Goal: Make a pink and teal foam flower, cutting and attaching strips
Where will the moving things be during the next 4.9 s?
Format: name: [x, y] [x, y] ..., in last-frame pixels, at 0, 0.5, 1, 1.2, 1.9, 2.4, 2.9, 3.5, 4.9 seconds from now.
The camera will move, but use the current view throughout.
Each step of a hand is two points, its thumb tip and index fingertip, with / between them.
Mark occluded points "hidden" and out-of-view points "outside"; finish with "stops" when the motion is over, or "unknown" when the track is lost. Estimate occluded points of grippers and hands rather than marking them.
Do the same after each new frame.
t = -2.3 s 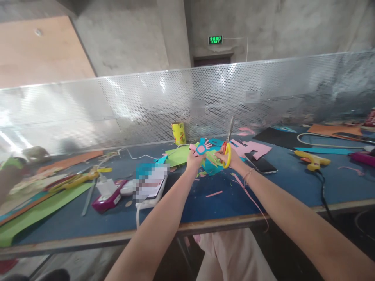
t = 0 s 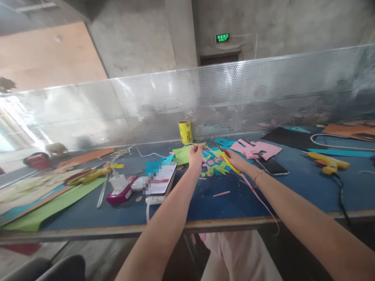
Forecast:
left hand: [202, 145]/[202, 148] [199, 144]/[200, 147] [206, 147]/[203, 147] [206, 148]/[204, 147] [207, 146]/[204, 147] [210, 149]/[207, 148] [201, 145]/[201, 148] [206, 149]/[201, 150] [206, 146]/[205, 147]
right hand: [219, 158]/[224, 158] [217, 161]/[218, 162] [216, 162]/[219, 164] [215, 162]/[219, 167] [214, 162]/[219, 167] [215, 161]/[219, 166] [216, 159]/[220, 166] [216, 160]/[220, 165] [221, 159]/[226, 156]

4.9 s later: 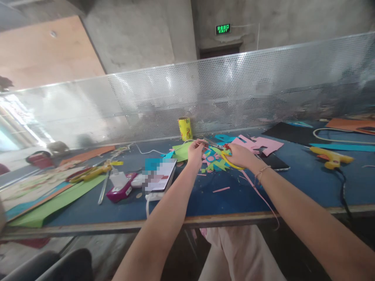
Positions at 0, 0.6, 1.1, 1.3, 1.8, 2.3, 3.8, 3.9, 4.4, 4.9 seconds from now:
right hand: [221, 155]/[226, 152] [221, 155]/[226, 153] [221, 155]/[225, 154] [221, 155]/[225, 154] [221, 156]/[226, 155] [222, 155]/[228, 156] [224, 156]/[230, 156] stops

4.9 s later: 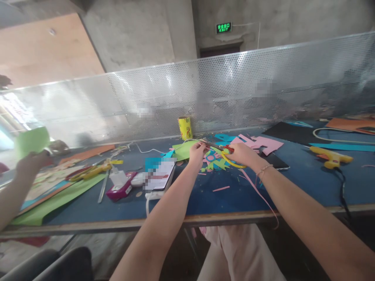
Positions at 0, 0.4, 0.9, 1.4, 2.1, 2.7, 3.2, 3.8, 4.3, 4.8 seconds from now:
yellow and red scissors: [224, 151] [224, 151] [228, 145] [229, 143] [230, 142] [234, 140] [238, 137] [227, 150] [224, 153] [223, 150]
small pink foam strip: [206, 144] [207, 144] [209, 145] [213, 149] [215, 149] [221, 155] [216, 151] [203, 139] [205, 140] [206, 137]
left hand: [207, 143]/[206, 145] [207, 143]/[204, 146] [207, 142]/[206, 147] [213, 146]/[211, 148] [217, 148]/[213, 146] [225, 156]/[222, 155] [221, 152]/[218, 151] [204, 142]/[201, 144] [206, 143]/[205, 143] [209, 144]/[207, 144]
right hand: [224, 155]/[232, 156] [224, 155]/[233, 156] [225, 149]/[233, 152] [219, 148]/[225, 148] [221, 151]/[228, 149] [225, 147]/[229, 146] [228, 142]/[233, 143] [220, 153]/[225, 156] [219, 156]/[225, 159] [220, 155]/[228, 154]

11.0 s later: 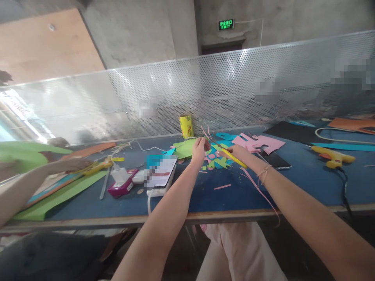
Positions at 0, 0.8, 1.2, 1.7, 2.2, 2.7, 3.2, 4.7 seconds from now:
yellow and red scissors: [224, 151] [223, 152] [224, 152] [224, 152] [232, 141] [228, 142] stops
small pink foam strip: [206, 135] [205, 135] [205, 134] [204, 134] [216, 139] [221, 143] [221, 144] [222, 146]
left hand: [205, 138]/[207, 142] [206, 141]/[207, 144] [206, 140]/[207, 143] [205, 139]/[207, 142] [217, 145]/[217, 147] [224, 146]/[222, 149] [223, 148]/[222, 149] [223, 150]/[220, 147]

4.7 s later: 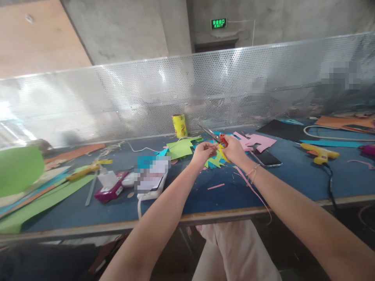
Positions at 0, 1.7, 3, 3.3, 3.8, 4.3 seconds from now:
yellow and red scissors: [220, 142] [219, 152] [220, 150] [221, 150] [221, 151] [221, 154]
small pink foam strip: [215, 145] [197, 131] [202, 137] [205, 139] [197, 134] [199, 136]
left hand: [216, 149]/[213, 147] [195, 138]/[193, 136] [203, 142]/[194, 133] [207, 144]/[199, 134] [196, 136]/[196, 132] [199, 136]/[201, 137]
right hand: [219, 149]/[218, 144] [211, 154]/[217, 162] [212, 150]/[221, 160] [213, 150]/[221, 159] [214, 152]/[223, 161] [216, 155]/[224, 162]

